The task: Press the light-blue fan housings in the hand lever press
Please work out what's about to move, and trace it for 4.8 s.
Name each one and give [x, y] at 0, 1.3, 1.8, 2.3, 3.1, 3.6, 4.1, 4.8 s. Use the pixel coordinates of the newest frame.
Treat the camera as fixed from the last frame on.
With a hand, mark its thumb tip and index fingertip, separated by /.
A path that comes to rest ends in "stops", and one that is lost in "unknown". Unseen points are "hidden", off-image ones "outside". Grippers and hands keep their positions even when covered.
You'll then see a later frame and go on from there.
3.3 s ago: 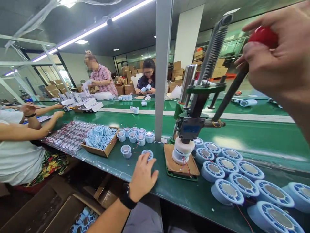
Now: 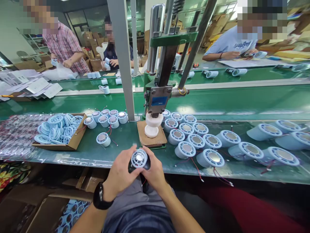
press lever with red knob: [198, 40] [193, 35] [204, 131] [199, 31] stops
light-blue fan housing: [139, 161] [152, 129] [151, 129] [151, 129] hidden hidden hidden hidden
light-blue fan housing: [103, 139] [103, 139] [104, 139] [129, 140] [129, 140] [129, 140] [129, 140] [131, 156]
light-blue slotted ring cover: [139, 158] [152, 125] [151, 125] [151, 125] hidden hidden hidden hidden
light-blue slotted ring cover: hidden hidden hidden hidden [59, 135] [112, 149] [114, 150] [130, 153]
left hand: [137, 164]/[134, 145] [158, 129]/[155, 120] [106, 140]/[105, 133] [111, 137]/[112, 126] [68, 139]/[69, 136] [114, 155]/[114, 148] [115, 155]/[115, 141] [128, 158]/[118, 141]
right hand: [140, 163]/[141, 148] outside [215, 169]/[203, 168] [202, 24]/outside unknown

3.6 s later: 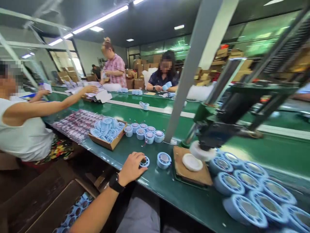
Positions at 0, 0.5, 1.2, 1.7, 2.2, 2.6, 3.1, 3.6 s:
press lever with red knob: [279, 100] [279, 100] [279, 100] [279, 100] [279, 100] [308, 78] outside outside
light-blue fan housing: [164, 161] [164, 161] [164, 179] [166, 179] [165, 179] [190, 155] [195, 161] [195, 161]
light-blue fan housing: [150, 137] [150, 137] [150, 137] [150, 137] [150, 137] [150, 137] [150, 137] [153, 150]
light-blue slotted ring cover: [144, 162] [146, 164] [164, 176] [166, 175] [166, 176] [189, 153] [197, 157] [197, 157]
left hand: [145, 169]/[147, 162] [146, 170]/[149, 156] [162, 180]/[156, 157] [167, 181]/[161, 159] [169, 179]/[164, 165] [199, 161]/[191, 148] [175, 148]/[174, 136] [158, 156]/[160, 149]

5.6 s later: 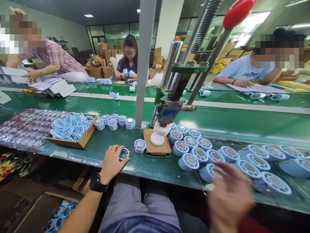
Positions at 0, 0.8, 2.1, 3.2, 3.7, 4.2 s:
press lever with red knob: [212, 61] [212, 61] [204, 66] [223, 98] [206, 66] [206, 66]
light-blue fan housing: [139, 146] [142, 162] [150, 136] [157, 134] stops
light-blue slotted ring cover: [124, 154] [143, 159] [151, 133] [156, 132] stops
left hand: [125, 157]/[124, 147] [142, 166]/[146, 148] [155, 140]/[154, 129] [162, 145]/[158, 128] unknown

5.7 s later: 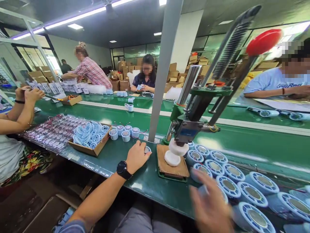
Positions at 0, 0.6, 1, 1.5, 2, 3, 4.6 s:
press lever with red knob: [233, 87] [233, 87] [233, 87] [233, 87] [233, 87] [233, 87] [230, 93]
light-blue fan housing: [146, 151] [145, 170] [152, 181] [153, 181] [155, 183] [156, 157] [173, 157]
light-blue slotted ring cover: hidden [91, 129] [113, 145] [137, 169] [156, 178] [157, 154] [174, 153]
left hand: [148, 152]/[146, 147] [96, 132]/[96, 132] [113, 145]/[112, 138] [134, 172]/[136, 160] [155, 185]/[154, 161] [164, 163]/[158, 151] [160, 149]/[160, 138]
right hand: [165, 171]/[162, 159] [146, 176]/[141, 173] [152, 185]/[147, 174] [151, 184]/[149, 172] [155, 182]/[162, 168] [260, 68]/[261, 49] [260, 53]/[252, 34]

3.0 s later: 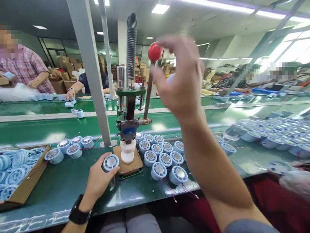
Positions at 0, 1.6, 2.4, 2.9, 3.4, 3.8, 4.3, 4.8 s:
press lever with red knob: [150, 85] [146, 94] [150, 89] stops
light-blue fan housing: [111, 164] [126, 157] [131, 158] [234, 191] [226, 168] hidden hidden hidden
light-blue fan housing: [88, 142] [88, 142] [98, 166] [99, 165] [99, 165] [97, 163] [112, 185] [123, 184]
light-blue fan housing: [75, 151] [75, 151] [85, 155] [89, 154] stops
light-blue slotted ring cover: [111, 162] [127, 153] [131, 155] [239, 191] [226, 165] hidden hidden hidden
light-blue slotted ring cover: hidden hidden hidden hidden [14, 170] [69, 183] [92, 194] [96, 191]
left hand: [118, 168]/[113, 157] [114, 155]/[112, 143] [88, 171]/[95, 154] unknown
right hand: [151, 76]/[148, 61] [149, 64]/[141, 48] [125, 162]/[135, 148] [219, 186]/[231, 180] [222, 166]/[228, 160] [98, 173]/[92, 160] [111, 194]/[106, 179] [120, 187]/[120, 175]

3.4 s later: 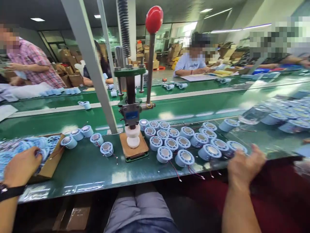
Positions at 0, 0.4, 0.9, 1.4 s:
light-blue fan housing: [107, 150] [105, 147] [120, 166] [129, 164]
light-blue slotted ring cover: [37, 153] [82, 163] [102, 172] [106, 171]
left hand: [40, 151]/[40, 153] [80, 160]/[83, 157] [101, 176]/[105, 165] [109, 174]/[107, 156]
right hand: [232, 148]/[240, 142] [106, 155]/[100, 145] [119, 172]/[114, 160] [127, 167]/[126, 156]

